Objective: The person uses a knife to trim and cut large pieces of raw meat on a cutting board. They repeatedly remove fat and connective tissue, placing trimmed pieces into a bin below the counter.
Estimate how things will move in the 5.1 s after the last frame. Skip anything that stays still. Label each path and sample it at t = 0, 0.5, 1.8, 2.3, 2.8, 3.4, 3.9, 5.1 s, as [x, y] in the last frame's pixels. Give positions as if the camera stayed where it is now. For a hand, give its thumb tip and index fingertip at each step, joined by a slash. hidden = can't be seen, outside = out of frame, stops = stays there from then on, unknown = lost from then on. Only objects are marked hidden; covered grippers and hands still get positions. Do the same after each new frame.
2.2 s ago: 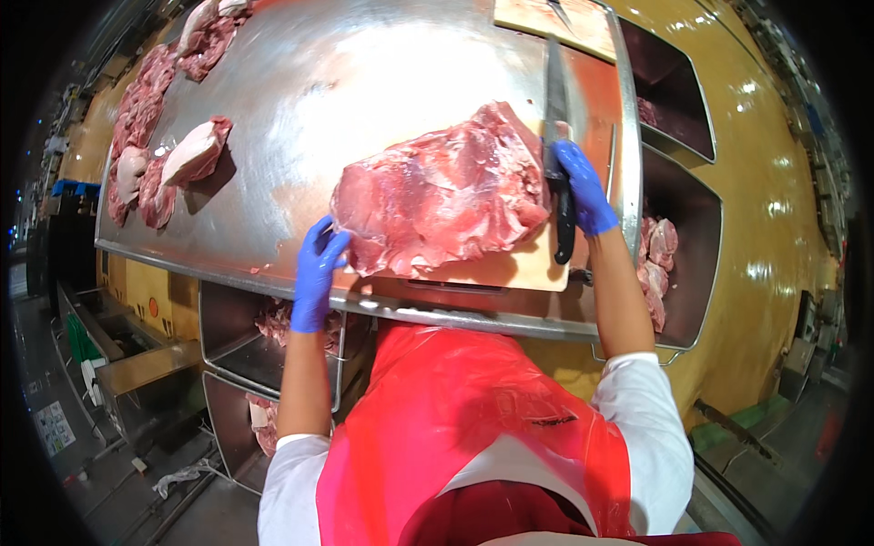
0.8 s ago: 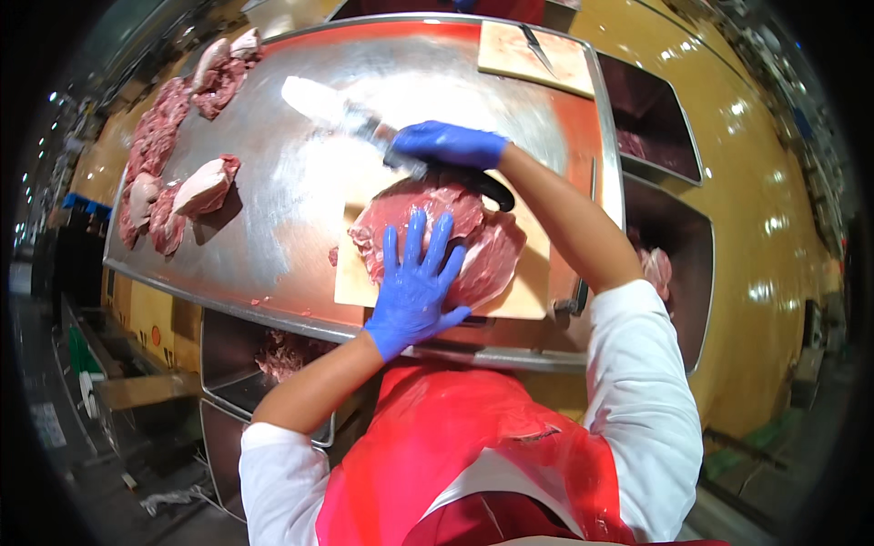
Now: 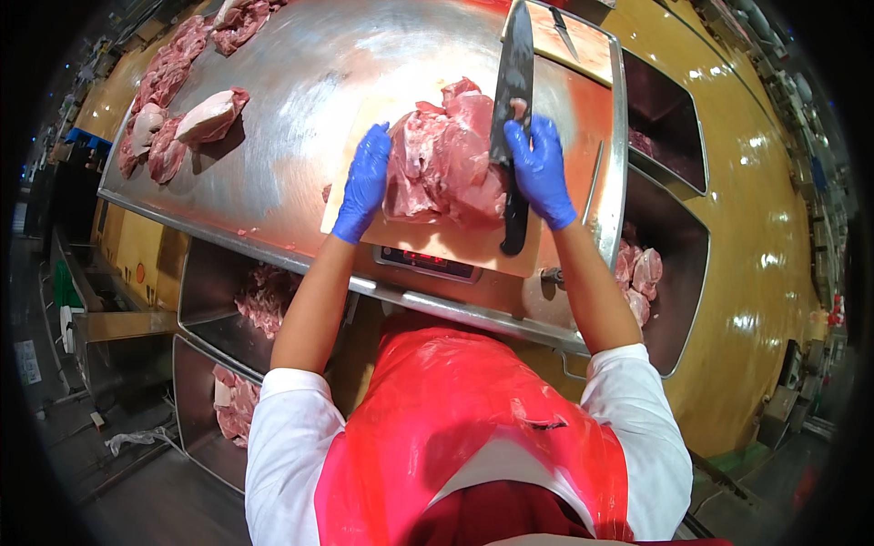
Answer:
large black-handled butcher knife: [512, 120] [517, 150] [414, 232] [405, 169] [403, 135] [383, 201] [611, 175] [506, 102]
large piece of raw pork: [445, 161] [440, 159] [454, 155] [461, 160] [475, 157] [475, 166] [475, 166] [461, 160]
small strip of meat trimming: hidden hidden [395, 200] [380, 179] [373, 134] [363, 73] hidden hidden
left hand: [395, 144]/[389, 125] [420, 205]/[411, 189] [384, 205]/[378, 200] [366, 156]/[358, 151] [382, 174]/[391, 156] [342, 84]/[355, 69] [263, 264]/[259, 256] [431, 220]/[427, 202]
right hand: [504, 126]/[510, 124] [500, 179]/[500, 178] [432, 295]/[429, 241] [395, 231]/[413, 173] [387, 164]/[425, 120] [374, 253]/[394, 188] [596, 177]/[588, 175] [511, 119]/[504, 117]

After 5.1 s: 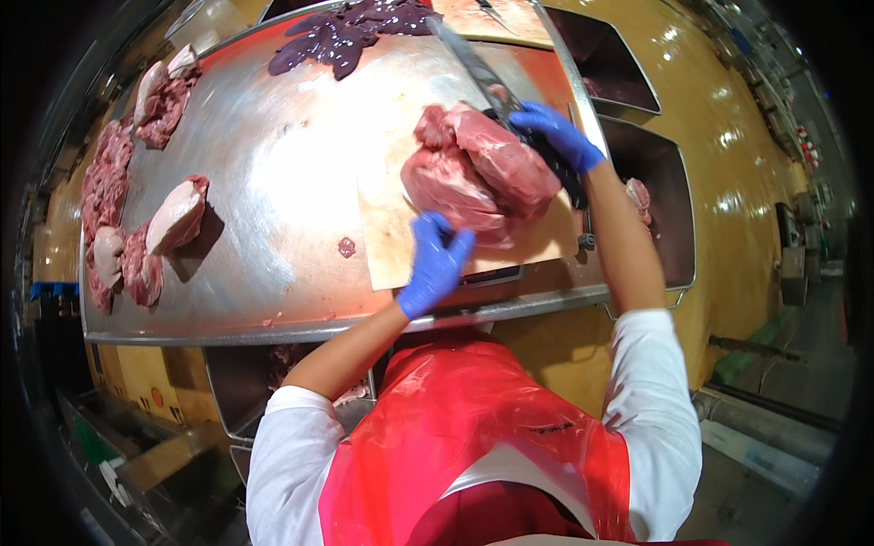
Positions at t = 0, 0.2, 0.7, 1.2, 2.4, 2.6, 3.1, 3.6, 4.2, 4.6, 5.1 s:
large black-handled butcher knife: [504, 104] [486, 93] [558, 128] [546, 186] [545, 158] [563, 161] [541, 142] [535, 161] [502, 193] [562, 252] [512, 145]
left hand: [472, 238]/[459, 222] [484, 256]/[478, 229] [413, 190]/[370, 155] [480, 137]/[460, 119] [423, 164]/[413, 135] [420, 154]/[404, 137] [474, 189]/[417, 153] [461, 143]/[451, 119] [494, 223]/[490, 220] [476, 229]/[472, 226] [451, 216]/[418, 206]
right hand: [517, 119]/[504, 118] [495, 100]/[487, 102] [554, 138]/[542, 136] [539, 189]/[532, 192] [540, 159]/[533, 161] [557, 166]/[549, 165] [537, 154]/[528, 151] [536, 176]/[533, 176] [525, 221]/[510, 169] [611, 270]/[589, 245] [513, 160]/[524, 109]

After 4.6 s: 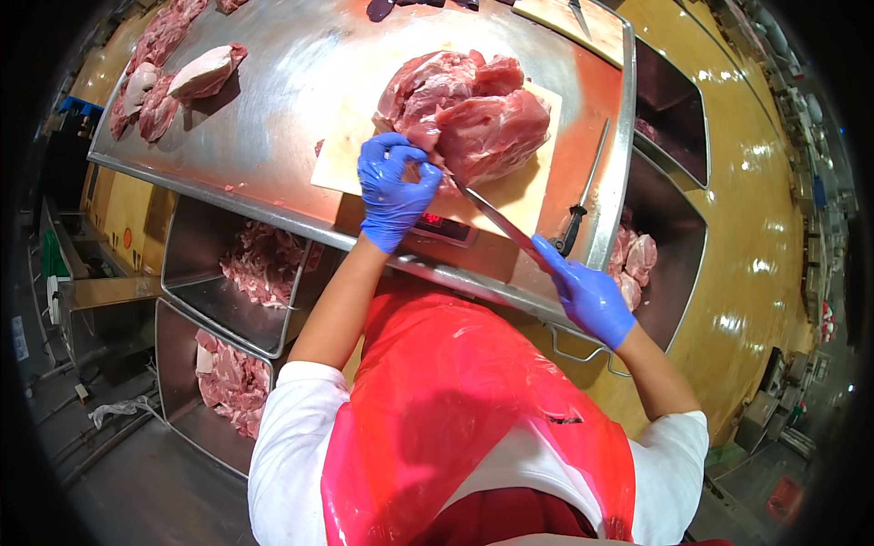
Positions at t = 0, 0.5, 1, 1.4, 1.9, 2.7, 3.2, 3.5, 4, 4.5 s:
large black-handled butcher knife: [512, 232] [492, 92] [431, 131] [483, 204] [486, 224] [409, 128] [554, 192] [552, 82] [536, 143] [517, 104]
large piece of raw pork: [462, 117] [448, 110] [458, 110] [451, 112] [457, 114] [466, 108] [451, 112] [461, 113] [433, 104] [433, 104]
long flap of meat trimming: hidden hidden [401, 140] [391, 155] [366, 139] [366, 120] [195, 237] hidden hidden hidden
left hand: [427, 164]/[421, 156] [412, 145]/[388, 126] [407, 145]/[383, 130] [359, 141]/[345, 134] [325, 116]/[321, 106] [329, 93]/[325, 80] [215, 252]/[206, 249] [433, 175]/[391, 107] [426, 62]/[422, 36] [444, 77]/[439, 46]
right hand: [560, 279]/[543, 237] [489, 107]/[519, 62] [453, 179]/[441, 117] [524, 259]/[507, 203] [527, 273]/[510, 216] [434, 178]/[413, 123] [574, 232]/[574, 217] [545, 96]/[532, 98] [525, 145]/[518, 142] [515, 102]/[506, 103]

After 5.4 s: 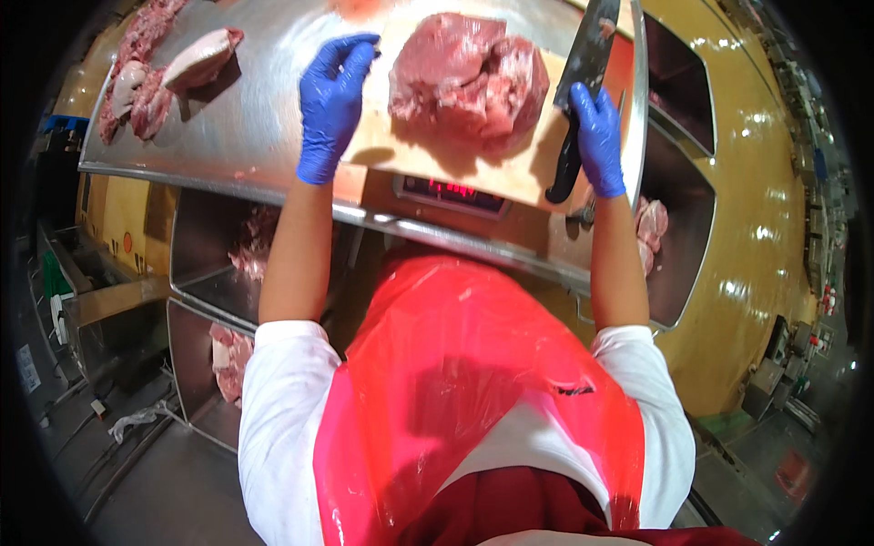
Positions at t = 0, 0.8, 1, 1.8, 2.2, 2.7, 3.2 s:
large black-handled butcher knife: [579, 85] [476, 90] [479, 106] [512, 87] [482, 148] [511, 113] [422, 88]
left hand: [361, 49]/[366, 38] [443, 115]/[443, 110] [443, 120]/[442, 114] [431, 121]/[425, 110] [424, 123]/[417, 116] [393, 120]/[379, 101] [417, 148]/[412, 139]
right hand: [574, 86]/[566, 85] [491, 117]/[486, 62] [501, 145]/[494, 91] [523, 122]/[533, 67] [512, 183]/[497, 130] [526, 162]/[532, 101] [448, 129]/[429, 74]

